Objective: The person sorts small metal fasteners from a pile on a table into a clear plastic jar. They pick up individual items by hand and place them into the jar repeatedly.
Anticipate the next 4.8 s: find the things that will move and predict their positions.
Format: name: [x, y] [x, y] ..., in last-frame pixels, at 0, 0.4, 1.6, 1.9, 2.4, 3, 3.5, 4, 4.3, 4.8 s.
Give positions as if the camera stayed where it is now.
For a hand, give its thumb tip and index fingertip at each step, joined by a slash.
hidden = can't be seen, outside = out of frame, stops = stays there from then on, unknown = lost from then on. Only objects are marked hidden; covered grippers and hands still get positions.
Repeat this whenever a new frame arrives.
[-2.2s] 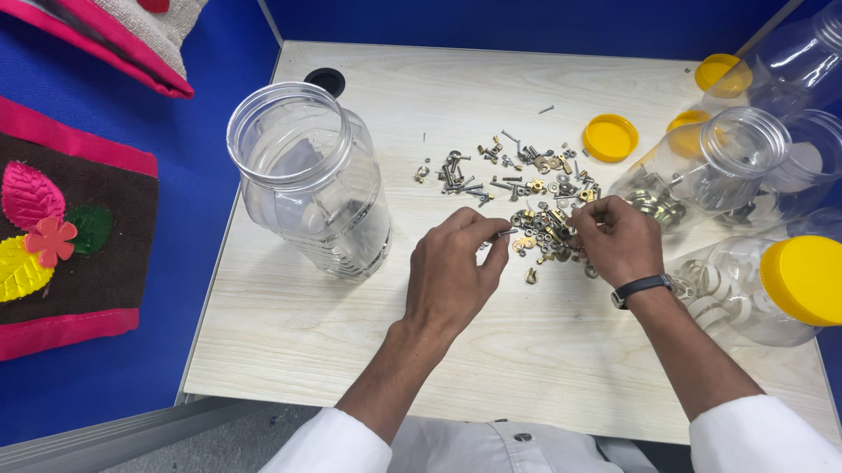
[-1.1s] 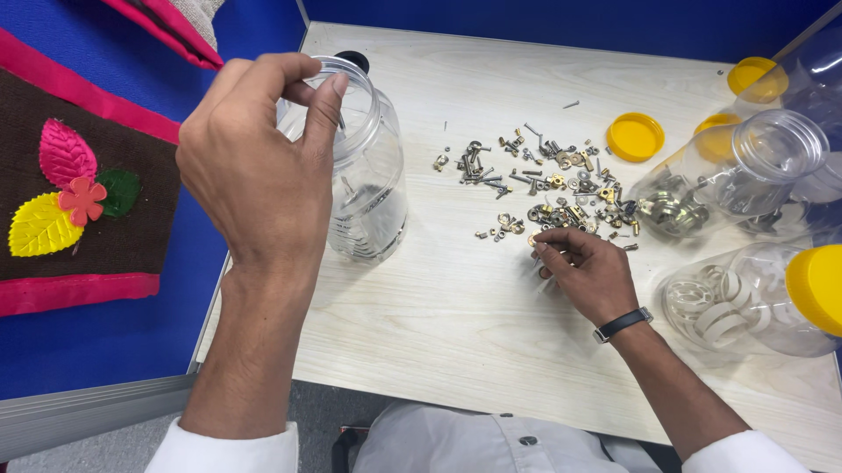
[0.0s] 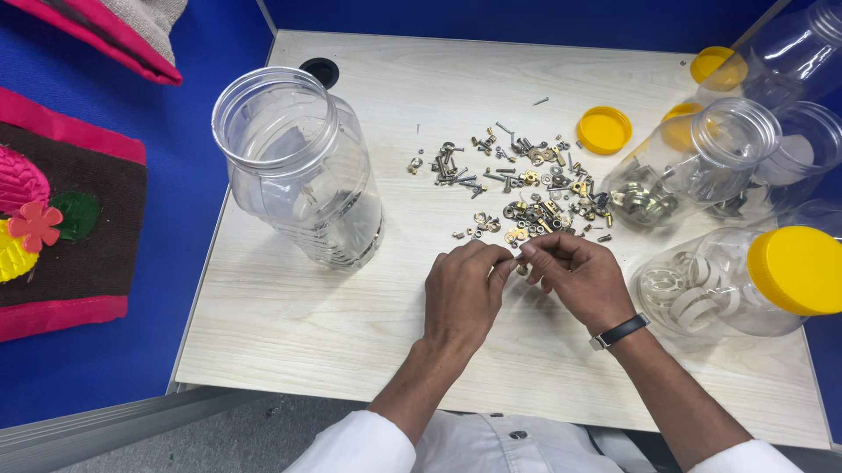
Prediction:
slim silver screw: [517, 258] [506, 186] [295, 107] hidden hidden hidden hidden hidden hidden hidden
short dark screw: hidden hidden hidden [578, 228] [514, 255] [510, 257] [499, 254] [471, 168] [305, 69] hidden
left hand: [513, 265]/[506, 259] [505, 202]/[495, 194] [286, 104]/[271, 99] [286, 92]/[261, 81] [508, 258]/[509, 225] [509, 264]/[504, 258] [503, 261]/[497, 254] [471, 175]/[469, 159] [300, 94]/[289, 76] [288, 111]/[255, 85]
right hand: [530, 252]/[527, 248] [607, 244]/[603, 226] [590, 236]/[593, 226] [583, 229]/[588, 222] [529, 254]/[533, 227] [590, 228]/[588, 215] [585, 238]/[584, 234] [587, 224]/[588, 216] [582, 223]/[581, 217] [574, 232]/[573, 223]

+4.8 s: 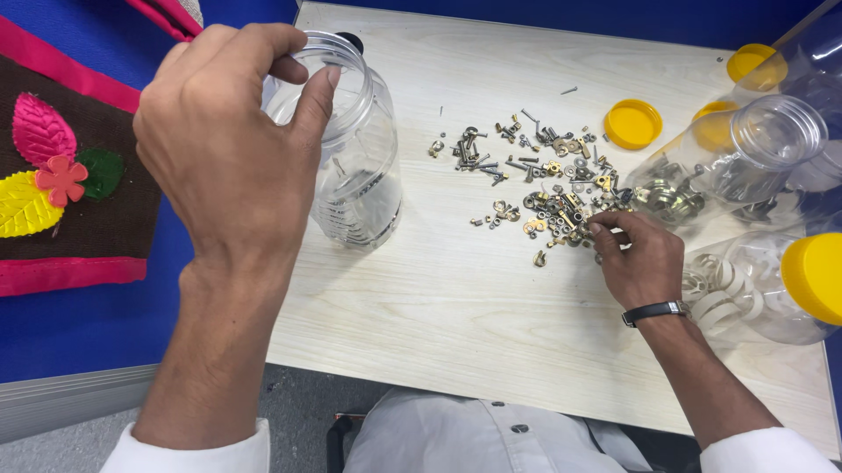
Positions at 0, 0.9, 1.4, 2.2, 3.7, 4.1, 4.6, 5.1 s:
small metal screw: [587, 229] [541, 251] [494, 159] [329, 67] hidden hidden hidden hidden
tiny metal fastener: hidden hidden hidden hidden [493, 213] [487, 181] [295, 34] hidden
left hand: [323, 83]/[294, 52] [543, 259]/[537, 245] [488, 168]/[479, 159] [336, 70]/[318, 75] [492, 222]/[487, 209] [482, 194]/[480, 172] [298, 38]/[282, 26] [294, 66]/[280, 54]
right hand: [594, 229]/[594, 221] [553, 255]/[546, 250] [543, 218]/[539, 207] [520, 214]/[518, 205] [523, 201]/[521, 191] [511, 202]/[515, 195] [513, 206]/[519, 202] [540, 206]/[542, 207]

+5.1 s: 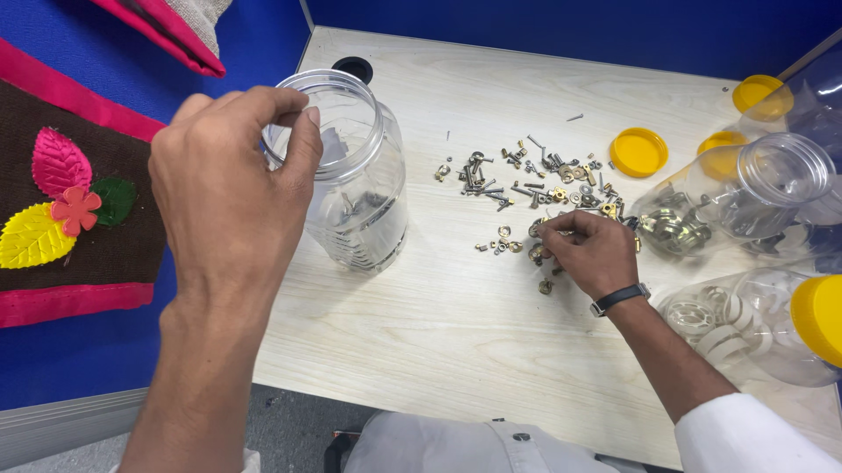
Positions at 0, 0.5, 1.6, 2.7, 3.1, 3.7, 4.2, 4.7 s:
small metal fastener: [539, 229] [543, 254] [365, 101] hidden hidden hidden hidden hidden
short silver screw: hidden hidden hidden hidden [570, 226] [518, 267] [520, 220] [406, 96]
left hand: [310, 108]/[297, 97] [524, 267]/[517, 237] [366, 112]/[348, 119] [368, 99]/[350, 94] [502, 200]/[500, 176] [515, 272]/[510, 267] [512, 231]/[508, 221] [395, 106]/[392, 99]
right hand: [545, 234]/[547, 235] [557, 255]/[550, 248] [597, 244]/[606, 220] [591, 235]/[593, 235] [577, 237]/[573, 228] [527, 275]/[519, 274] [584, 244]/[585, 238] [583, 239]/[585, 237]

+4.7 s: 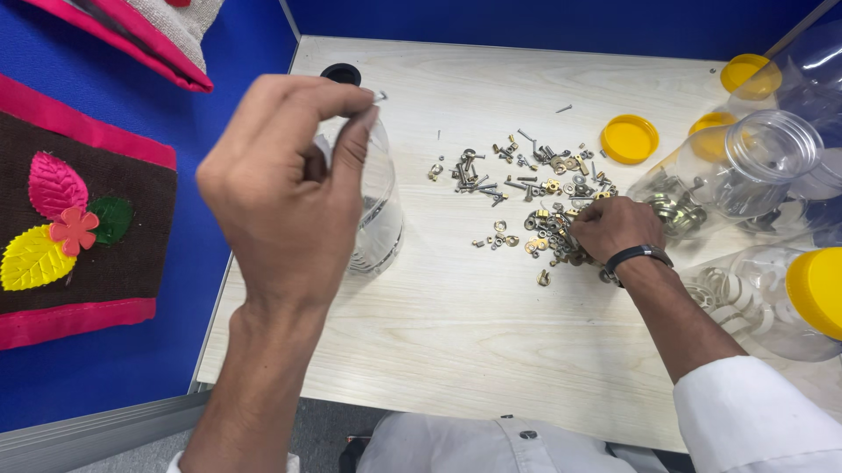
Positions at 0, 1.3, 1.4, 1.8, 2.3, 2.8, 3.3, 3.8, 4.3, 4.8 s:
gray metal screw: hidden hidden hidden [565, 227] [531, 266] [543, 252] [441, 158] [290, 129] hidden hidden
brass-toned screw: hidden hidden hidden hidden hidden hidden hidden [580, 254] [549, 269] [521, 285]
left hand: [369, 108]/[364, 101] [325, 99]/[309, 91] [340, 102]/[326, 99] [485, 208]/[480, 199] [539, 275]/[532, 261] [539, 256]/[530, 251] [438, 167]/[430, 157] [299, 123]/[289, 112] [426, 166]/[410, 148] [523, 295]/[516, 279]
right hand: [578, 228]/[580, 226] [580, 223]/[584, 220] [579, 223]/[584, 220] [571, 230]/[575, 228] [540, 277]/[536, 264] [601, 268]/[603, 252] [591, 270]/[599, 262] [585, 258]/[594, 254] [556, 271]/[556, 262] [532, 284]/[521, 296]

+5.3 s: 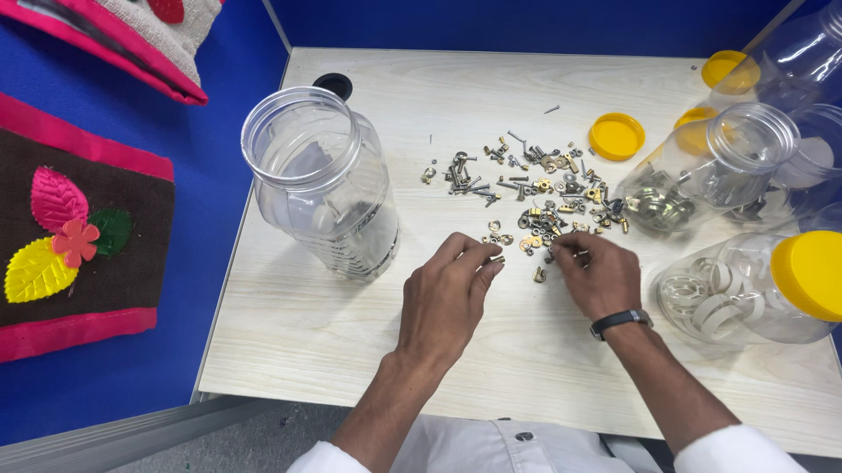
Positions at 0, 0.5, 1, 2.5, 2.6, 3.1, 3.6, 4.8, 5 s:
brass-toned screw: [496, 259] [481, 268] [410, 165] hidden hidden hidden hidden hidden hidden
thin small screw: hidden hidden [569, 222] [518, 263] [520, 264] [505, 239] [491, 230] [338, 134] hidden
small silver fastener: hidden hidden hidden hidden hidden hidden hidden [561, 192] [548, 208]
left hand: [499, 266]/[496, 255] [488, 273]/[485, 264] [418, 175]/[406, 159] [518, 269]/[512, 259] [518, 269]/[512, 263] [503, 247]/[495, 245] [489, 239]/[482, 233] [325, 127]/[313, 127] [336, 119]/[309, 111]
right hand: [558, 252]/[560, 246] [556, 236]/[562, 234] [573, 226]/[581, 227] [530, 272]/[526, 264] [531, 273]/[529, 266] [547, 226]/[548, 220] [543, 228]/[547, 221] [574, 195]/[565, 189] [566, 211]/[556, 205]

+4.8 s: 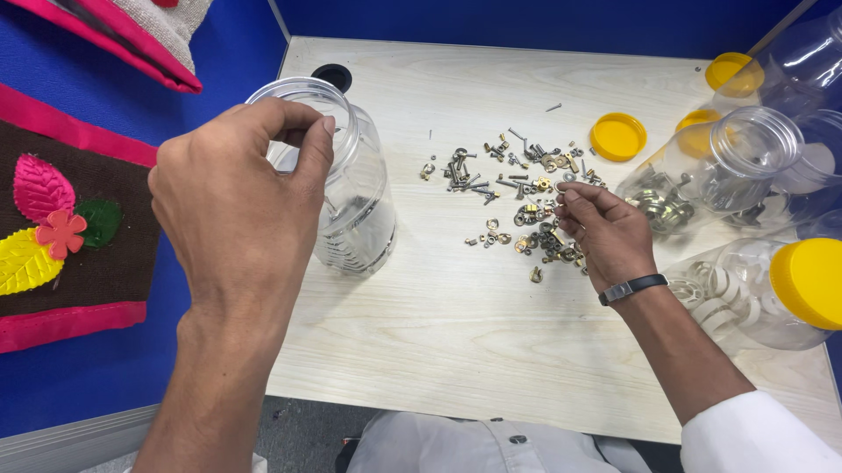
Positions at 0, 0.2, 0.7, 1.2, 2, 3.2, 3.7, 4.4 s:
small silver fastener: [559, 193] [546, 209] [522, 243] [519, 239] [473, 216] hidden hidden hidden
small steel fastener: hidden hidden hidden hidden hidden [571, 190] [566, 192] [508, 258]
left hand: [323, 121]/[310, 121] [334, 113]/[306, 104] [508, 261]/[499, 223] [516, 251]/[513, 241] [471, 225]/[469, 214] [310, 114]/[294, 101] [499, 207]/[500, 195] [505, 258]/[503, 252]
right hand: [571, 197]/[563, 190] [563, 212]/[553, 206] [534, 246]/[525, 242] [529, 240]/[515, 252] [576, 204]/[576, 198] [575, 192]/[584, 191] [572, 199]/[574, 189] [511, 268]/[510, 258]

